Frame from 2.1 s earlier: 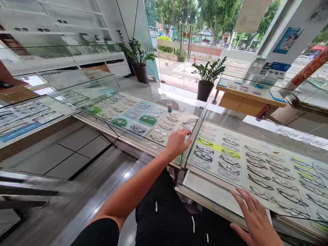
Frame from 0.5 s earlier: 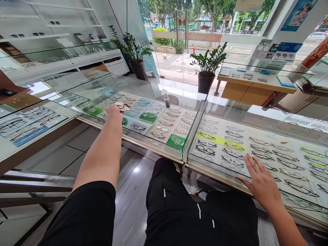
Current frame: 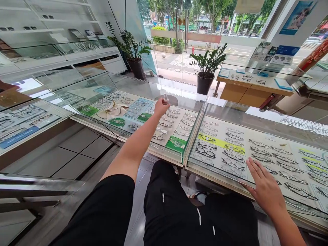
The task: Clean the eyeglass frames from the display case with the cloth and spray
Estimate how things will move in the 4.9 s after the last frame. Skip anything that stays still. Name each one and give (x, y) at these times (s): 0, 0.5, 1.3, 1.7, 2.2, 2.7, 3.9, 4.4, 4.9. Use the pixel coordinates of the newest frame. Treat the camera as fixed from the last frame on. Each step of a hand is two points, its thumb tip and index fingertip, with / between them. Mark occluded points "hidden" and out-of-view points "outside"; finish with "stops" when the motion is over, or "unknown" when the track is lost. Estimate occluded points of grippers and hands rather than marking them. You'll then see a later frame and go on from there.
small spray bottle: (166, 100) (135, 98) (138, 100) stops
display case drawer: (218, 182) (218, 182) (219, 180) (219, 183) (225, 191) (227, 197) (231, 203) stops
left hand: (171, 105)/(167, 100) (142, 103)/(136, 101) (193, 169)/(189, 170) (191, 171)/(188, 172) (180, 172)/(183, 173) (192, 179)/(184, 187) (190, 185)/(190, 155) stops
right hand: (243, 179)/(248, 161) (243, 179)/(248, 160) (242, 177)/(248, 159) (248, 186)/(247, 168) (208, 177)/(206, 174) (203, 169)/(203, 162) (226, 169)/(223, 157) (214, 201)/(206, 187) (203, 164)/(206, 154)

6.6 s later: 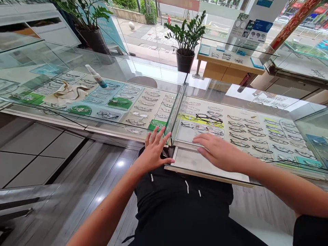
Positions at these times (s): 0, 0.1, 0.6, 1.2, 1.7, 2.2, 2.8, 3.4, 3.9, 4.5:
thin black eyeglasses: (188, 118) (188, 118) (188, 118) (184, 145) (208, 105) (209, 109) stops
large clear eyeglasses with tag: (187, 138) (187, 138) hidden hidden hidden hidden (186, 139) (205, 131) stops
right hand: (197, 148)/(191, 144) (193, 157)/(185, 154) (191, 138)/(189, 126) (193, 154)/(188, 150) (217, 110)/(209, 108) (212, 111)/(209, 112) (179, 144)/(179, 141) (187, 115)/(187, 112) (189, 117)/(188, 117) unknown

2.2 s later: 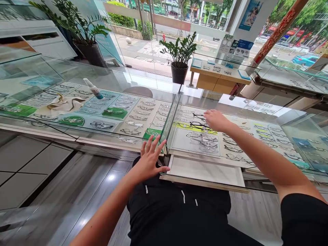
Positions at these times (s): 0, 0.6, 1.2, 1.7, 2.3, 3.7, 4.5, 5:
large clear eyeglasses with tag: hidden (181, 147) (200, 138) stops
thin pale-rimmed eyeglasses: hidden hidden (185, 116) (188, 120) hidden (205, 125) (202, 108) (202, 107)
right hand: (206, 119)/(203, 120) (175, 152)/(174, 149) (182, 123)/(183, 120) (184, 125)/(184, 125) unknown

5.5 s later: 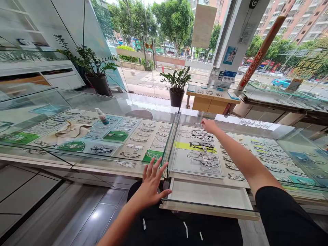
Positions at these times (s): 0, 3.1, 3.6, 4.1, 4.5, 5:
clear pinkish eyeglasses: hidden hidden hidden (181, 154) (186, 182) (194, 195)
left hand: (170, 188)/(167, 164) (160, 188)/(165, 166) (167, 188)/(167, 165) (171, 193)/(167, 164) (171, 189)/(168, 164) (170, 186)/(168, 163)

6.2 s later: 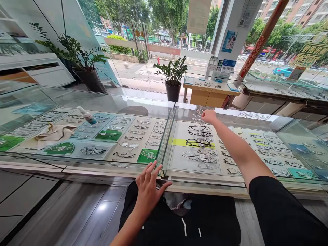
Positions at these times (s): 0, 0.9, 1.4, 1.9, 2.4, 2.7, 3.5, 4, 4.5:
left hand: (168, 179)/(162, 165) (168, 173)/(161, 165) (168, 171)/(161, 166) (167, 170)/(163, 165) (197, 143)/(196, 141) (198, 122)/(197, 121) (204, 121)/(202, 116) (200, 123)/(199, 119) (197, 118)/(195, 115)
right hand: (202, 118)/(203, 118) (204, 114)/(203, 112) (205, 111)/(206, 109) (230, 108)/(230, 112) (235, 109)/(233, 111) stops

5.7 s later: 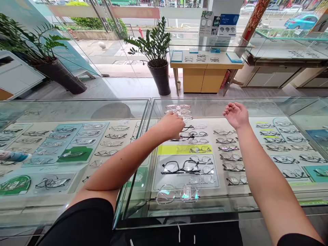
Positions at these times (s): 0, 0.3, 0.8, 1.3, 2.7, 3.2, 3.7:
thick black round eyeglasses: (180, 167) (180, 167) (186, 166) (182, 146) (167, 163) stops
large clear eyeglasses with tag: (177, 194) (177, 194) (181, 184) hidden (171, 140) (168, 135) (169, 143)
left hand: (180, 139)/(179, 134) (190, 186)/(184, 169) (180, 187)/(179, 175) (178, 161)/(178, 153) (167, 148)/(167, 146) (146, 133)/(149, 134) (163, 146)/(163, 147)
right hand: (234, 102)/(233, 104) (235, 99)/(233, 104) (234, 99)/(233, 104) (232, 101)/(231, 104) (175, 146)/(179, 148) (187, 136)/(191, 145) (176, 155)/(171, 142)

